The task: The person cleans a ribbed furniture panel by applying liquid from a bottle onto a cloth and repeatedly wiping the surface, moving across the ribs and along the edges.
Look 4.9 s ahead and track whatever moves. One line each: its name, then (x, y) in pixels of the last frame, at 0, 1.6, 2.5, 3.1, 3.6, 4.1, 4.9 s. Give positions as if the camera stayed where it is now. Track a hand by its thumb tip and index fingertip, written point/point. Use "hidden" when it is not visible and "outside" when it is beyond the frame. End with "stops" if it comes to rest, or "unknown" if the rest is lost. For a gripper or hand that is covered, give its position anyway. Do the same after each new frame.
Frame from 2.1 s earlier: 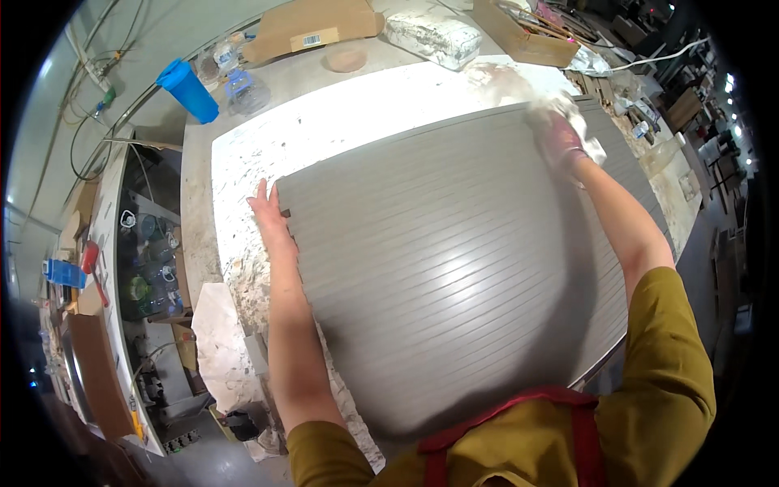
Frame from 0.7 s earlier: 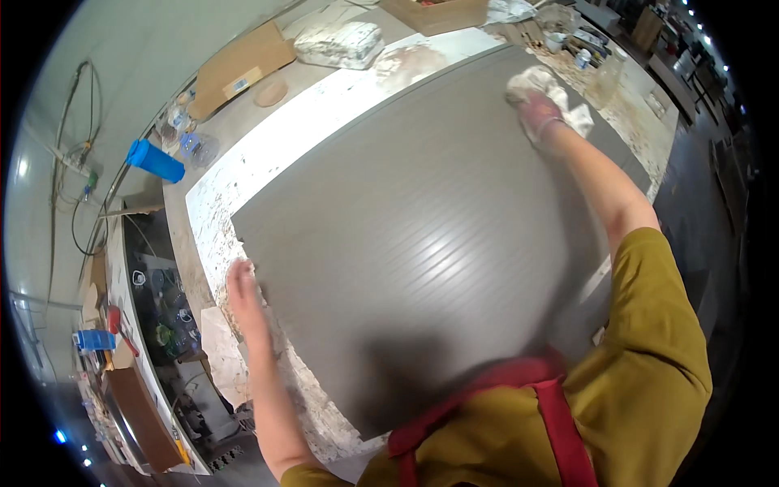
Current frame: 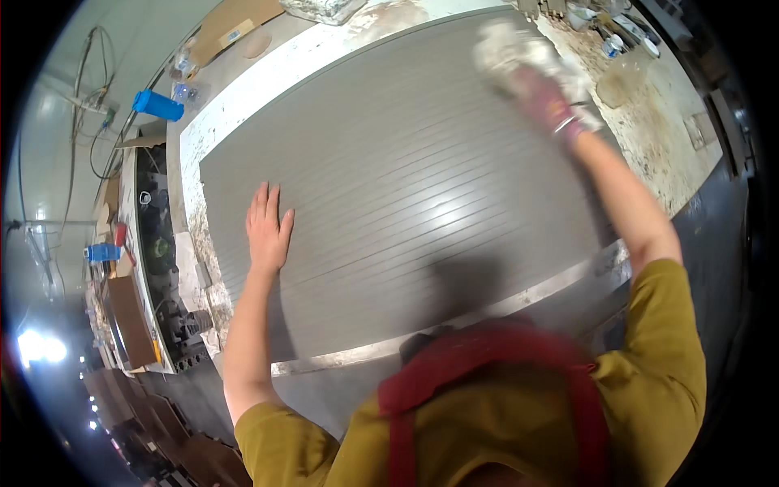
stained white cloth: (523, 61) (649, 161) (629, 178) (632, 180) (634, 182) (634, 189) (649, 175)
clear plastic bottle with white cap: (621, 80) (621, 80) (606, 65) (630, 101) (650, 109) (640, 109) (627, 54)
left hand: (288, 217)/(273, 192) (537, 112)/(532, 101) (605, 84)/(585, 38) (622, 100)/(639, 104) (642, 106)/(652, 114) (628, 115)/(648, 114) (631, 93)/(612, 70)
right hand: (507, 101)/(503, 80) (677, 158)/(658, 143) (648, 185)/(641, 175) unknown

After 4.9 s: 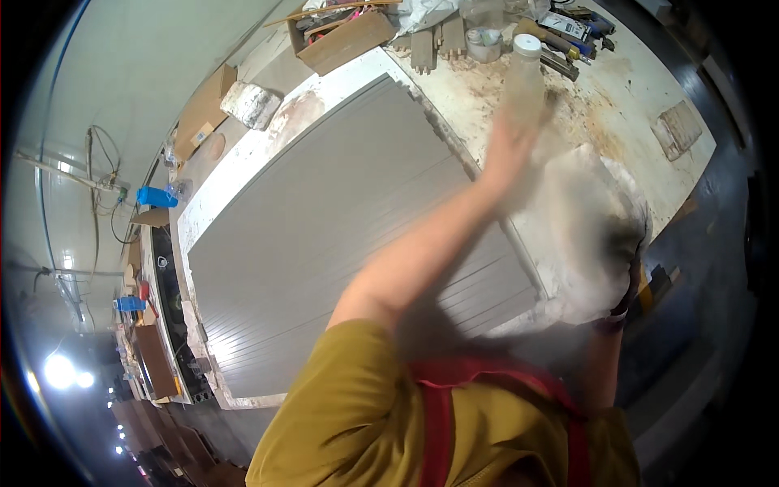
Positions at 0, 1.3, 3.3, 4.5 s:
stained white cloth: (587, 231) (471, 194) (404, 66) (355, 117)
left hand: (541, 138)/(517, 112) (295, 215)/(283, 197) (270, 171)/(267, 177) (266, 177)/(262, 181)
right hand: (634, 253)/(617, 229) (462, 213)/(458, 200) (383, 99)/(387, 91) (327, 136)/(333, 131)

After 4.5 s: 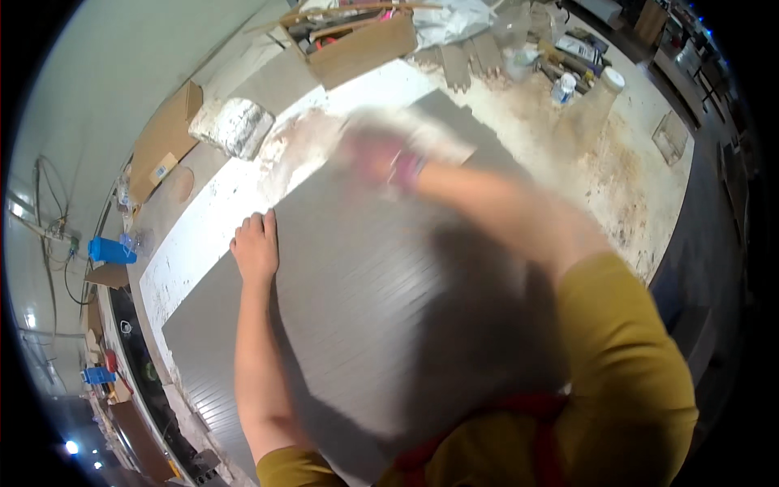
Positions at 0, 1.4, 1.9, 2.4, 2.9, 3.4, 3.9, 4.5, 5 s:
stained white cloth: (396, 138) (456, 95) (407, 104) (480, 101) (494, 100) (447, 103) (407, 129) (309, 219) (422, 188)
left hand: (270, 218)/(261, 225) (274, 211)/(265, 221) (271, 213)/(264, 222) (271, 213)/(264, 222) (275, 210)/(266, 220) (278, 210)/(268, 220) (219, 264)/(212, 255) (213, 279)/(206, 267) (213, 274)/(207, 264)
right hand: (359, 162)/(363, 155) (417, 98)/(411, 94) (382, 124)/(370, 106) (473, 97)/(469, 87) (484, 104)/(480, 95) (452, 135)/(442, 113) (398, 166)/(392, 142) (309, 262)/(289, 232) (446, 227)/(417, 197)

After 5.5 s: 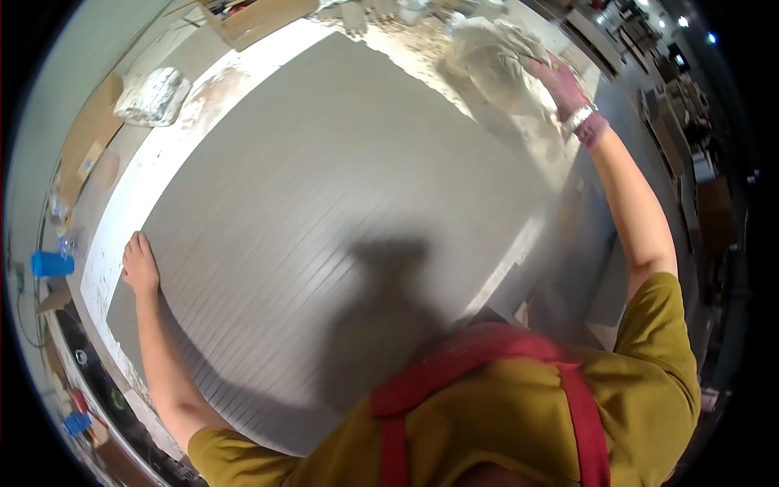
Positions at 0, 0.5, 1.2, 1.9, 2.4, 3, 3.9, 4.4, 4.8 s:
stained white cloth: (502, 71) (446, 175) (412, 78) (420, 73) (431, 103) (518, 110) (529, 135) (538, 146) (530, 144)
clear plastic bottle with white cap: (479, 34) (479, 34) (479, 34) (479, 34) (479, 34) (479, 34) (470, 34) (501, 75) (512, 72)
left hand: (145, 232)/(137, 228) (257, 111)/(231, 106) (259, 110)/(234, 103) (254, 111)/(230, 105) (244, 118)/(222, 113) (407, 79)/(387, 61) (473, 55)/(436, 18) (496, 89)/(524, 75) (498, 73)/(517, 71)
right hand: (525, 61)/(521, 53) (447, 209)/(437, 191) (423, 101)/(421, 83) (421, 85)/(427, 76) (439, 125)/(439, 123) (541, 98)/(520, 97) (558, 121)/(541, 110) (563, 128)/(546, 118) (550, 124)/(532, 115)

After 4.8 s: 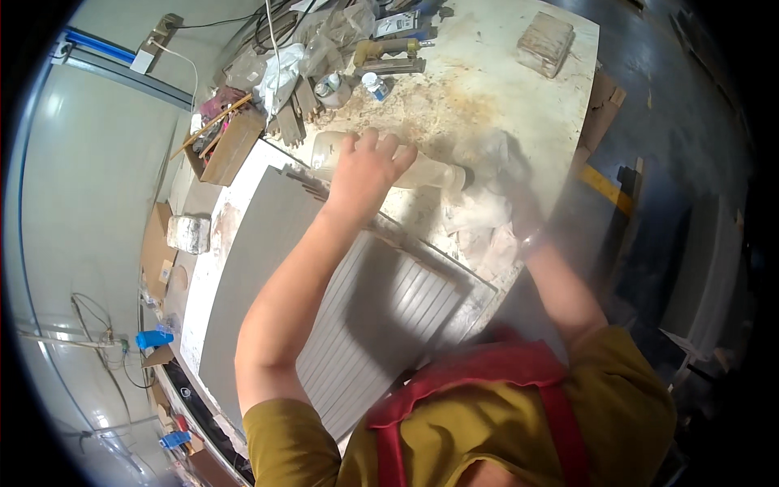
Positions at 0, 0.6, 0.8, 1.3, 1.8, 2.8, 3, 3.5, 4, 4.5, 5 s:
stained white cloth: (484, 201) (485, 198) (485, 197) (495, 196) (453, 183) (309, 143) (271, 207) (264, 217) (289, 159) (272, 209) (261, 239)
clear plastic bottle with white cap: (389, 163) (418, 152) (410, 136) (364, 121) (373, 115) stops
left hand: (381, 168)/(408, 147) (408, 166)/(420, 139) (413, 157)/(392, 121) (350, 161)/(311, 140) (212, 319)/(195, 315) (224, 306)/(219, 303) (225, 312)/(219, 308) (224, 311)/(218, 308) (220, 322)/(213, 317) (215, 338)/(212, 336) (215, 338)/(212, 335)
right hand: (504, 167)/(486, 158) (508, 167)/(492, 159) (511, 171)/(496, 165) (517, 172)/(505, 164) (471, 143)/(451, 138) (297, 161)/(297, 145) (264, 220)/(262, 207) (262, 214)/(264, 205) (280, 175)/(282, 165) (249, 232)/(251, 224) (250, 250)/(249, 244)

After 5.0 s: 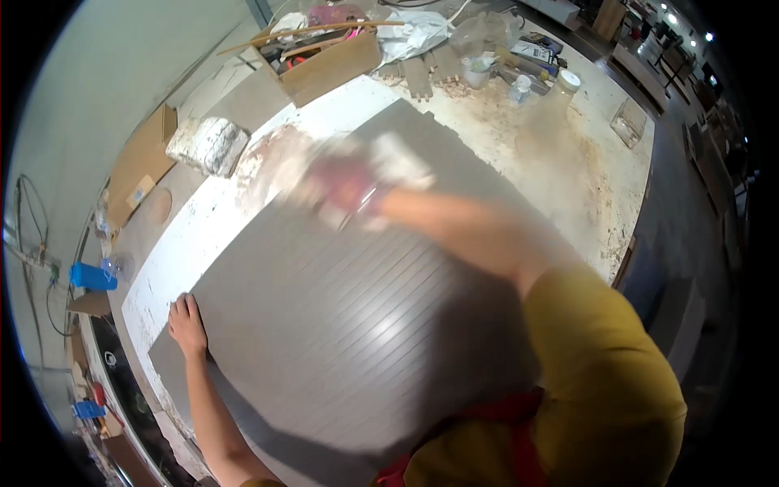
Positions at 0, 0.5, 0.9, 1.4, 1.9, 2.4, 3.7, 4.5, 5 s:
stained white cloth: (351, 177) (476, 129) (276, 223) (304, 191) (387, 133) (357, 170) (167, 327) (195, 329) (210, 305)
left hand: (193, 299)/(186, 293) (194, 294)/(188, 290) (196, 297)/(187, 292) (199, 293)/(191, 289) (200, 289)/(192, 286) (164, 328)/(158, 319) (143, 348)/(157, 329) (193, 331)/(175, 312) (216, 314)/(202, 297)
right hand: (327, 184)/(325, 178) (464, 143)/(467, 126) (249, 256)/(246, 240) (281, 215)/(285, 201) (341, 149)/(355, 143) (322, 199)/(328, 178) (174, 332)/(168, 320) (218, 243)/(215, 211) (291, 206)/(286, 179)

